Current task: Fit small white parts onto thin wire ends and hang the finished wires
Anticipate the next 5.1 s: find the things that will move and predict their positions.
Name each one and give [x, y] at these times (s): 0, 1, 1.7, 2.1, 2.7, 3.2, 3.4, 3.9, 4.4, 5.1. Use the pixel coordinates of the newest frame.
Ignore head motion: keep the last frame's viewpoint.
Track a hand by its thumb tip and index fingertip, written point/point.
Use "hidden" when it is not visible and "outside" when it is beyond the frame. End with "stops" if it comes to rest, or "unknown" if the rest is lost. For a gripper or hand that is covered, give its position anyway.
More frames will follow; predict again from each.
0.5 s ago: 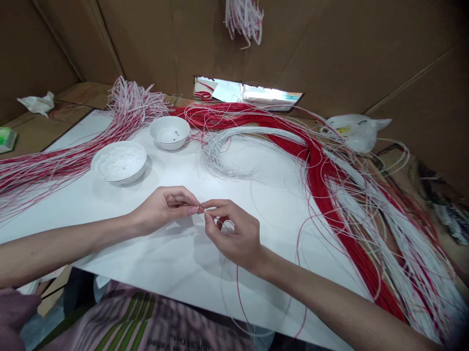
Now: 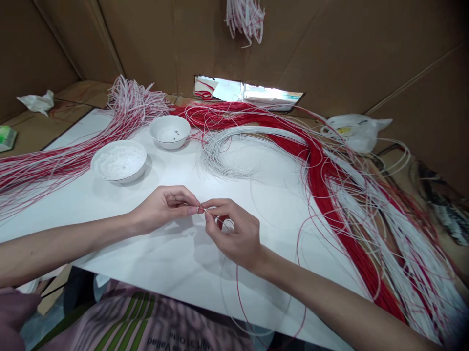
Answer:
right hand: [210, 216]/[207, 218] [206, 216]/[203, 219] [206, 217]/[200, 220] [205, 218]/[199, 220] [205, 218]/[199, 221] [206, 218]/[200, 221] [205, 219]/[199, 221] [205, 212]/[199, 209] [203, 210]/[201, 213] [202, 210]/[199, 214]

